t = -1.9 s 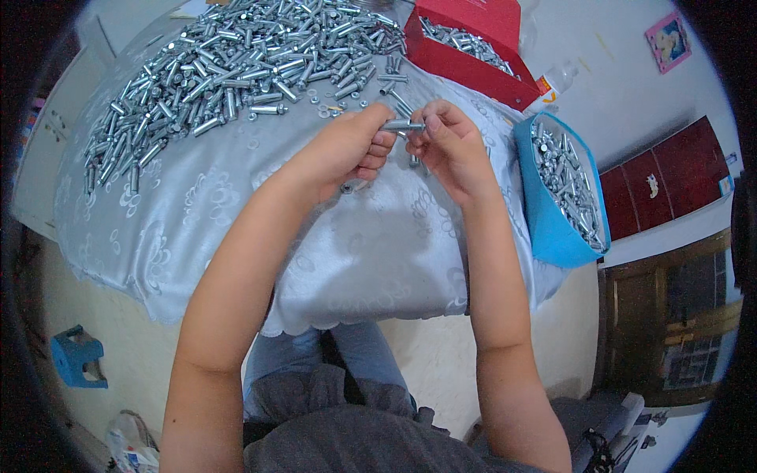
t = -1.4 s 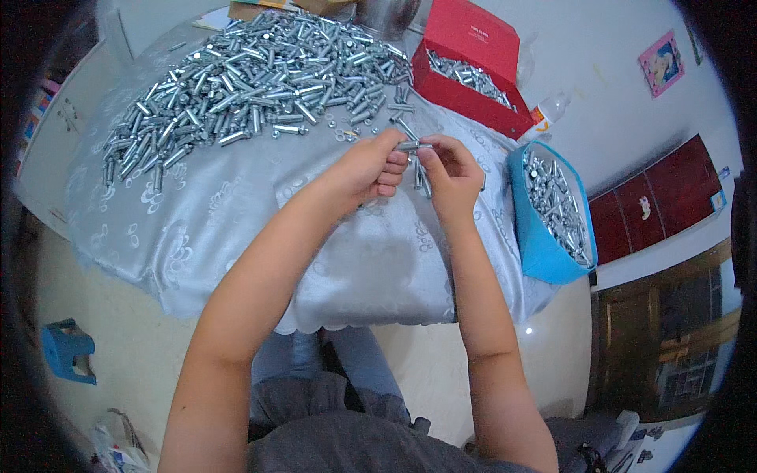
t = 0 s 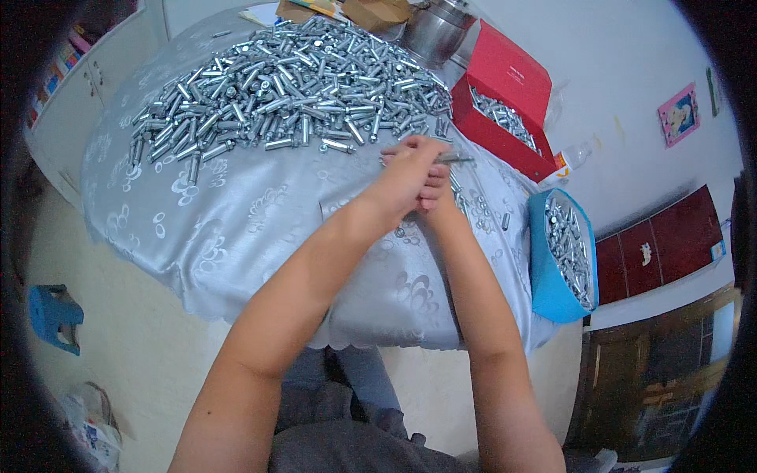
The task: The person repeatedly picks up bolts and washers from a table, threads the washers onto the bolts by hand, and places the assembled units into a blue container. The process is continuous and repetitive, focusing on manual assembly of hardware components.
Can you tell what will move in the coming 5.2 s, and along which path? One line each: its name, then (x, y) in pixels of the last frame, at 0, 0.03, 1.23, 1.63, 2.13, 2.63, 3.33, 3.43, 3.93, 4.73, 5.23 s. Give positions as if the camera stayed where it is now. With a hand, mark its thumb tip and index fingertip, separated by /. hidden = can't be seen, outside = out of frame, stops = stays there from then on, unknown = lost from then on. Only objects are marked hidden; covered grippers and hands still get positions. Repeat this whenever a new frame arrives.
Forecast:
steel expansion bolt with sleeve: (450, 158) (446, 154) (424, 139) (425, 143) (421, 143) (421, 144) (416, 142) (416, 142) (417, 144) (433, 155) (424, 149)
steel hex nut: hidden hidden hidden hidden hidden hidden (407, 180) (408, 178) (451, 144) (454, 158) (445, 152)
left hand: (445, 140)/(431, 164) (441, 138)/(425, 162) (415, 131)/(401, 156) (420, 138)/(404, 159) (418, 136)/(401, 159) (415, 138)/(402, 159) (408, 134)/(398, 159) (408, 134)/(398, 159) (410, 137)/(397, 159) (431, 145)/(416, 167) (420, 140)/(404, 161)
right hand: (401, 170)/(400, 160) (398, 169)/(396, 159) (457, 144)/(457, 132) (465, 144)/(460, 134) (453, 145)/(445, 142) (458, 144)/(445, 139) (418, 188)/(417, 181) (419, 187)/(419, 182) (456, 146)/(449, 141) (465, 155)/(451, 153) (450, 160)/(447, 145)

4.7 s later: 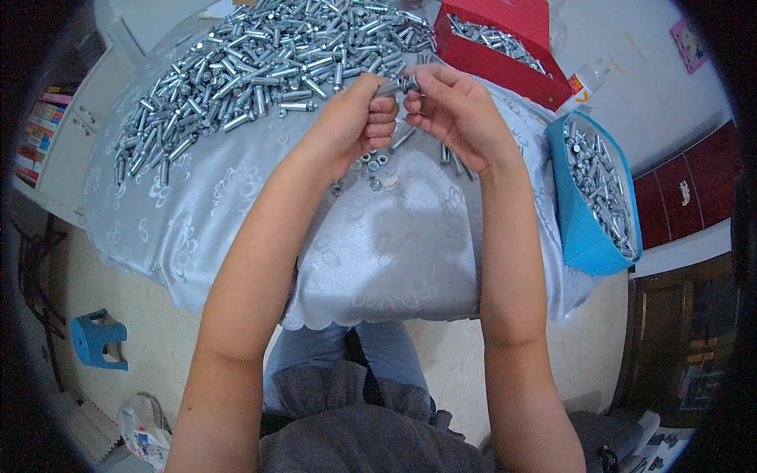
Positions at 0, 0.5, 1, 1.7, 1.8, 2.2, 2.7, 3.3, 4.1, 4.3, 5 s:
steel expansion bolt with sleeve: (389, 88) (378, 83) (380, 84) (385, 90) (384, 91) (388, 92) (389, 95) (389, 98) (409, 102) hidden hidden
left hand: (385, 77)/(370, 106) (371, 75)/(357, 103) (369, 76)/(360, 104) (372, 82)/(372, 107) (374, 83)/(372, 109) (377, 86)/(374, 110) (379, 88)/(372, 111) (382, 84)/(381, 116) (402, 82)/(392, 115) (422, 107)/(405, 142) (257, 53)/(313, 46)
right hand: (422, 76)/(407, 78) (406, 87)/(401, 71) (403, 100)/(408, 77) (407, 101)/(412, 80) (407, 101)/(412, 82) (407, 101)/(410, 88) (401, 103)/(410, 90) (404, 90)/(412, 111) (408, 79)/(418, 126) (449, 57)/(436, 85) (467, 61)/(457, 72)

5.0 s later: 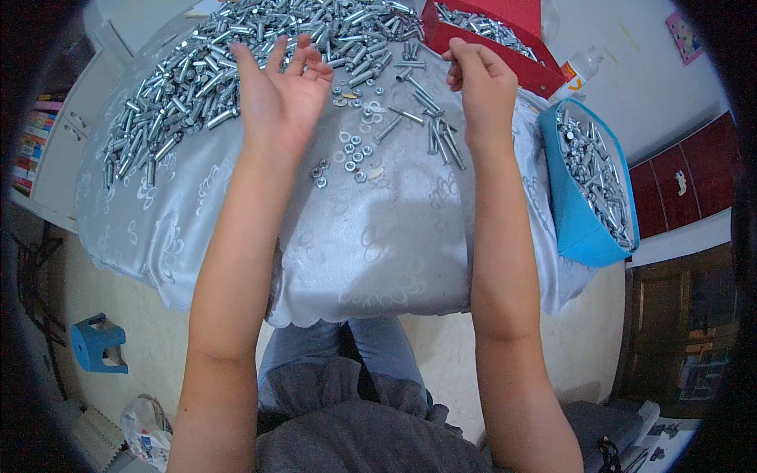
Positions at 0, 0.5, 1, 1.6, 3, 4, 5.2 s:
threaded steel bolt: (406, 115) (405, 115) (534, 47) (512, 131) hidden (455, 77) (411, 107)
steel bolt sleeve: (508, 143) (508, 143) hidden hidden (479, 127) (473, 82) (408, 95)
left hand: (236, 48)/(295, 38) (227, 55)/(279, 49) (239, 57)/(299, 52) (289, 37)/(319, 52) (448, 254)/(454, 255) (426, 102)/(434, 128) (384, 108)/(381, 104)
right hand: (453, 47)/(443, 58) (416, 120)/(420, 111) (524, 55)/(528, 50) (505, 130)/(514, 137) (490, 135)/(476, 161) (442, 90)/(425, 99) (455, 99)/(445, 100)

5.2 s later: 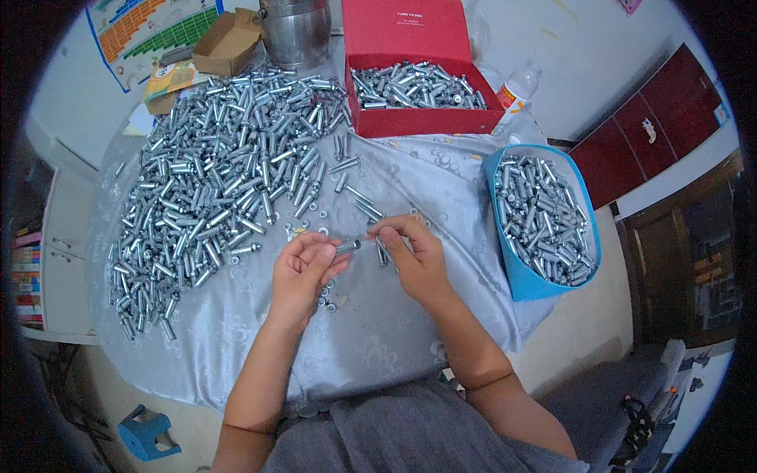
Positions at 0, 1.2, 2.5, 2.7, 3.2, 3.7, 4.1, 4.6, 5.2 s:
threaded steel bolt: (351, 245) (306, 242) (286, 236) (294, 235) (310, 241) (317, 246) (325, 244) (314, 255) (217, 230)
steel bolt sleeve: (344, 247) (298, 230) (278, 232) (282, 229) (294, 238) (298, 244) (299, 247) (306, 263) (217, 238)
left hand: (330, 249)/(327, 239) (303, 239)/(292, 212) (270, 226)/(275, 212) (275, 226)/(283, 213) (299, 235)/(301, 224) (306, 240)/(306, 228) (308, 240)/(308, 234) (320, 244)/(334, 244) (209, 225)/(217, 228)
right hand: (387, 231)/(379, 228) (428, 203)/(423, 190) (340, 256)/(328, 243) (336, 251)/(332, 236) (339, 239)/(344, 230) (334, 251)/(334, 238) (334, 253)/(331, 237) (333, 254)/(328, 237) (295, 212)/(297, 206)

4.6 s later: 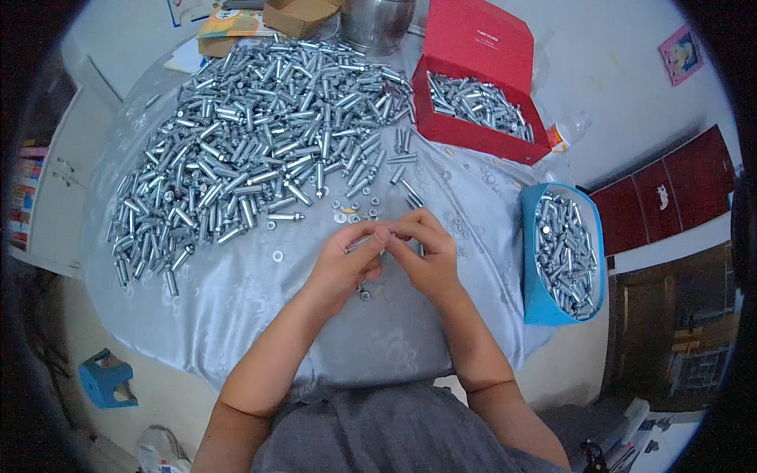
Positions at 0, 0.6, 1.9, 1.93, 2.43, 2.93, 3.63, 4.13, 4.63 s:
threaded steel bolt: (367, 239) (269, 188) hidden hidden (369, 241) (372, 243) stops
steel bolt sleeve: (356, 245) (267, 196) hidden hidden hidden hidden hidden hidden hidden
steel hex nut: hidden (337, 185) (374, 239) (375, 239) (373, 239) (374, 241) (457, 217) hidden hidden
steel hex nut: hidden hidden hidden hidden hidden hidden hidden (451, 219) (379, 248)
left hand: (378, 230)/(388, 233) (259, 181)/(271, 186) (365, 233)/(364, 246) (366, 234)/(364, 246) (365, 233)/(367, 242) (368, 241)/(374, 245) (372, 235)/(376, 245) (367, 234)/(371, 244) (367, 238)/(367, 249)
right hand: (386, 242)/(386, 224) (345, 192)/(348, 186) (376, 246)/(382, 245) (376, 246)/(383, 245) (378, 245)/(380, 229) (379, 248)/(376, 238) (460, 221)/(465, 208) (448, 226)/(456, 219) (384, 253)/(385, 241)

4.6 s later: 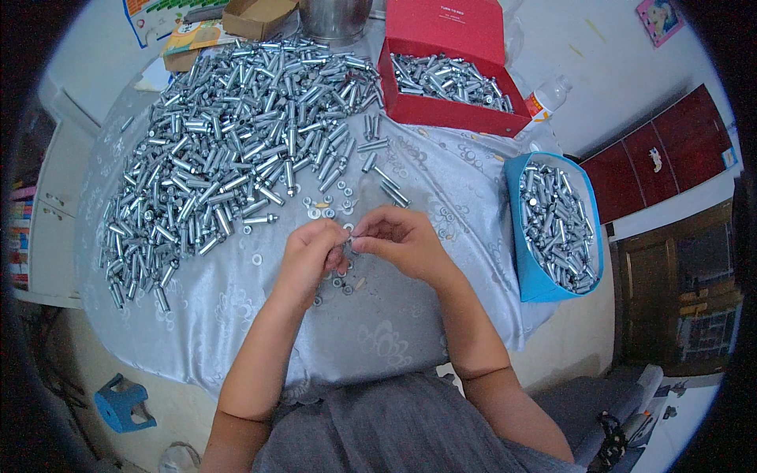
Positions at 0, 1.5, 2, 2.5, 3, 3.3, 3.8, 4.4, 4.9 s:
left hand: (340, 231)/(342, 242) (334, 214)/(336, 229) (327, 213)/(333, 227) (330, 212)/(337, 231) (335, 216)/(341, 231) (333, 215)/(339, 229) (332, 213)/(338, 226) (341, 219)/(345, 228) (335, 215)/(340, 229)
right hand: (359, 245)/(359, 232) (353, 249)/(356, 236) (354, 244)/(357, 234) (360, 254)/(362, 232) (362, 257)/(363, 233) (359, 262)/(358, 241) (356, 255)/(359, 235) stops

